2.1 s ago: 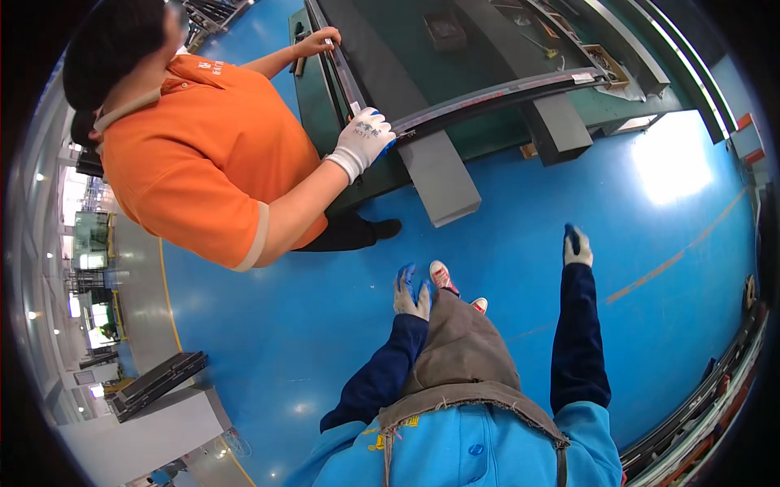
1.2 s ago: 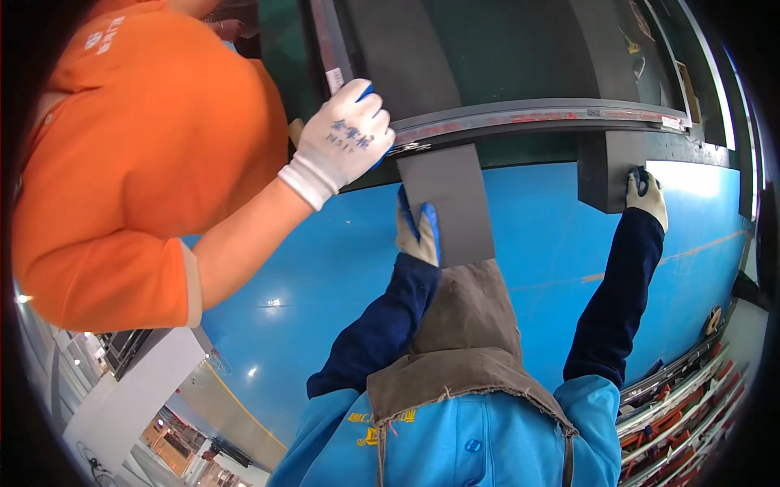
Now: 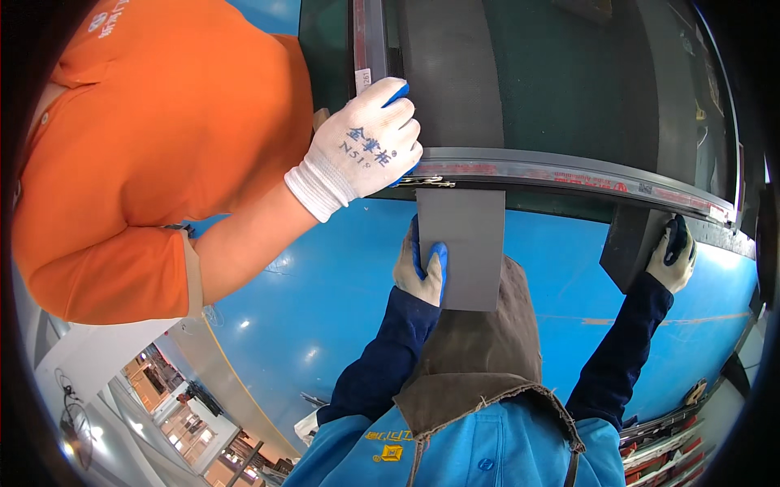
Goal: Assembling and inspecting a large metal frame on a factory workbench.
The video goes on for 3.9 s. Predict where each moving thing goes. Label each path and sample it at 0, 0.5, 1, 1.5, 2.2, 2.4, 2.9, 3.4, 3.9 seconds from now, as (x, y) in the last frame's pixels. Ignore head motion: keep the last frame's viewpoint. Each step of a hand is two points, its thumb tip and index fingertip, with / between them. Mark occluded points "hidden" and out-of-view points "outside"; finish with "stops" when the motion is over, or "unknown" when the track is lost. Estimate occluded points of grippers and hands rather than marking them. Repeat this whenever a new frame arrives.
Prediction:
large grey metal frame with mesh screen: (567, 61) (567, 56) (568, 4) (569, 40) (553, 76) stops
right hand: (667, 232)/(680, 226) (638, 222)/(661, 197) (622, 219)/(645, 185) (630, 215)/(648, 184) (632, 211)/(645, 185) (636, 212)/(647, 187) stops

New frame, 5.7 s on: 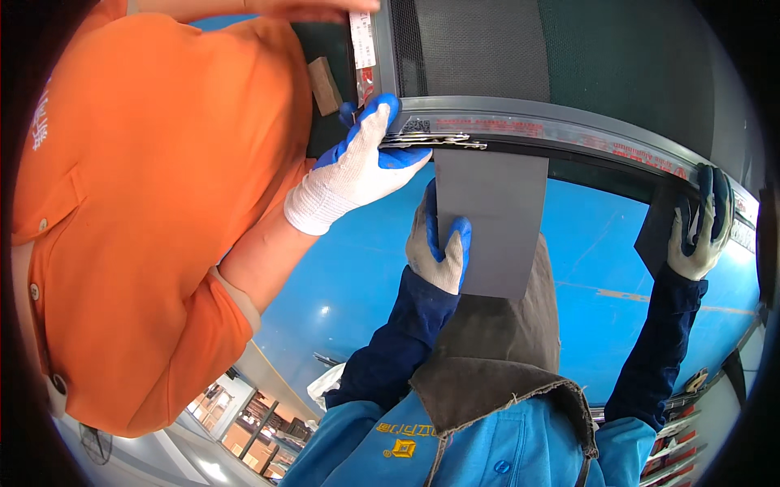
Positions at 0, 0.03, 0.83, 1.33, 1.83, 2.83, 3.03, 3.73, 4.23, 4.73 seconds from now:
large grey metal frame with mesh screen: (585, 43) (584, 41) (593, 29) (591, 13) outside (587, 0) outside outside outside outside
left hand: (464, 223)/(434, 188) (465, 222)/(434, 188) (480, 226)/(447, 190) (466, 228)/(433, 188) (618, 309)/(626, 276) (691, 224)/(697, 198) (693, 227)/(699, 200) (689, 227)/(695, 200) (699, 233)/(705, 207) (696, 225)/(702, 204)
right hand: (685, 202)/(702, 182) (685, 202)/(702, 182) (686, 204)/(701, 184) (684, 211)/(699, 187) (682, 210)/(700, 189) (697, 222)/(710, 195) (699, 223)/(711, 195) (703, 228)/(716, 201) (711, 237)/(719, 213) (710, 234)/(720, 210)

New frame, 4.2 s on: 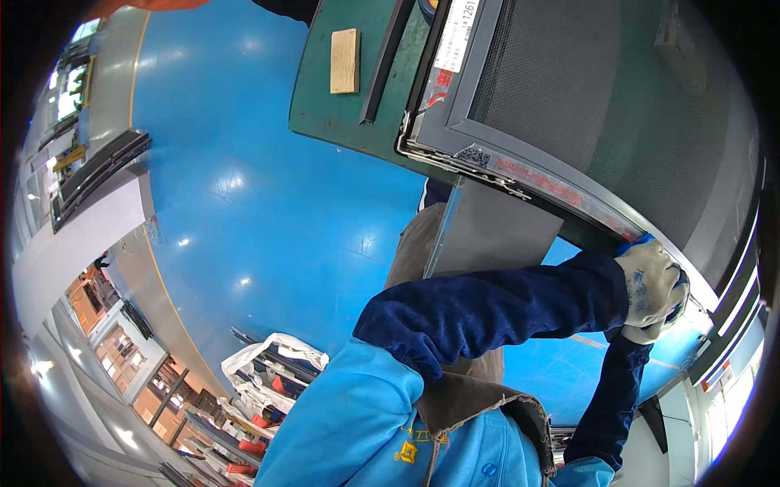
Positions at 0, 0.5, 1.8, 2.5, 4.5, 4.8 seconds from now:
left hand: (657, 307)/(668, 289) (656, 300)/(666, 285) (525, 250)/(554, 209) (520, 257)/(546, 223) unknown
right hand: (660, 307)/(672, 289) (661, 305)/(674, 288) (669, 258)/(685, 257) (661, 268)/(677, 267) unknown

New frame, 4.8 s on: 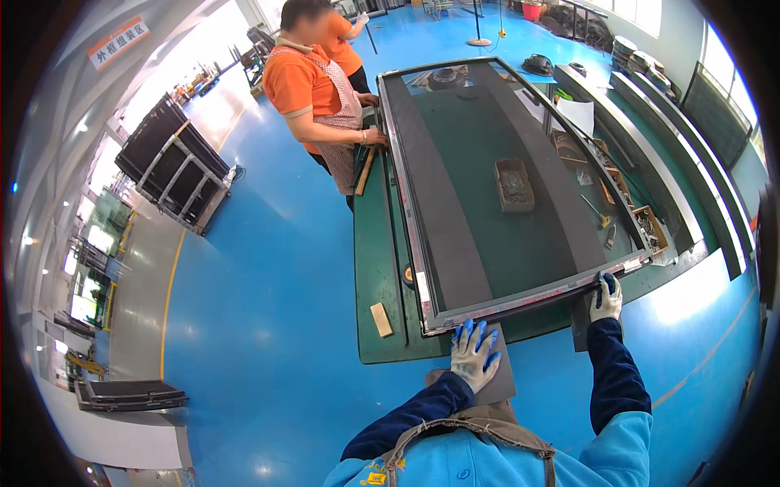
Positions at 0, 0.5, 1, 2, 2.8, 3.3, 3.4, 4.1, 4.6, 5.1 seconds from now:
large grey metal frame with mesh screen: (500, 173) (500, 172) (502, 174) (502, 176) (502, 181) (500, 183) (490, 183) (498, 176) (499, 183) (500, 198)

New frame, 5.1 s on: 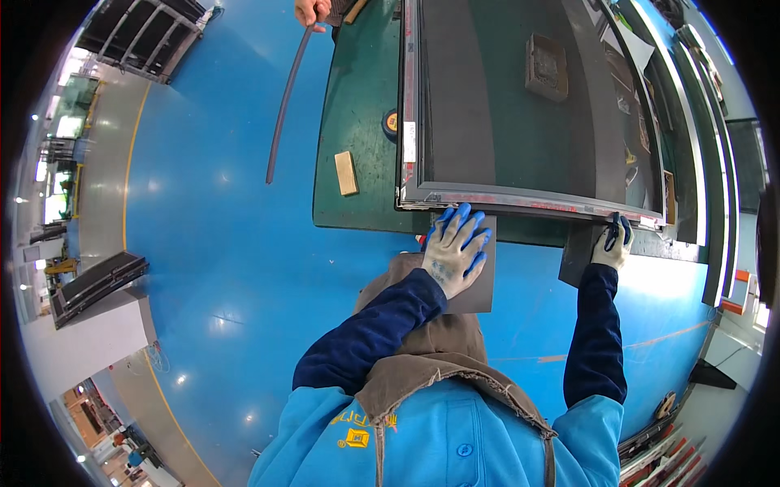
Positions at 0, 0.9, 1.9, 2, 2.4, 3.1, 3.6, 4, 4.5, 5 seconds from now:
large grey metal frame with mesh screen: (534, 73) (539, 42) (543, 46) (545, 48) (545, 47) (547, 48) (540, 76) (526, 128) (520, 155) (535, 173)
left hand: (482, 257)/(488, 231) (481, 256)/(487, 233) (481, 255)/(488, 234) (481, 256)/(488, 234) (480, 254)/(485, 233) (480, 257)/(486, 233) (480, 259)/(490, 231) (479, 265)/(487, 235) (481, 269)/(488, 241) (453, 255)/(450, 234)
right hand: (609, 232)/(615, 220) (603, 235)/(610, 221) (602, 233)/(609, 220) (601, 233)/(609, 221) (599, 233)/(609, 219) (597, 233)/(607, 221) (607, 231)/(613, 218) (610, 239)/(615, 229) (616, 244)/(626, 236) (619, 243)/(630, 236)

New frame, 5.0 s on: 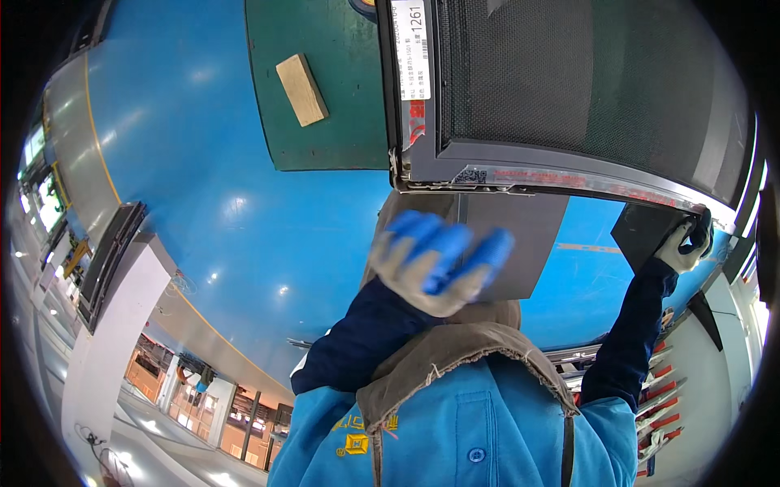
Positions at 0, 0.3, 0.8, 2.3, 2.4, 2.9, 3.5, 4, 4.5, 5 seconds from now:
large grey metal frame with mesh screen: (603, 73) (607, 76) (601, 58) (632, 94) (635, 97) hidden hidden hidden (636, 43) (576, 68)
left hand: (490, 239)/(493, 238) (437, 212)/(410, 194) (545, 249)/(571, 224) (422, 30)/outside (427, 30)/outside (421, 31)/outside (413, 17)/outside (404, 34)/outside (427, 27)/outside (428, 39)/outside
right hand: (688, 222)/(703, 223) (686, 220)/(700, 220) (685, 212)/(698, 210) (525, 193)/(542, 177) (526, 194)/(544, 177) (520, 192)/(543, 177) (523, 185)/(545, 172) (515, 194)/(539, 180) (537, 183)/(561, 170) (536, 167)/(560, 177)

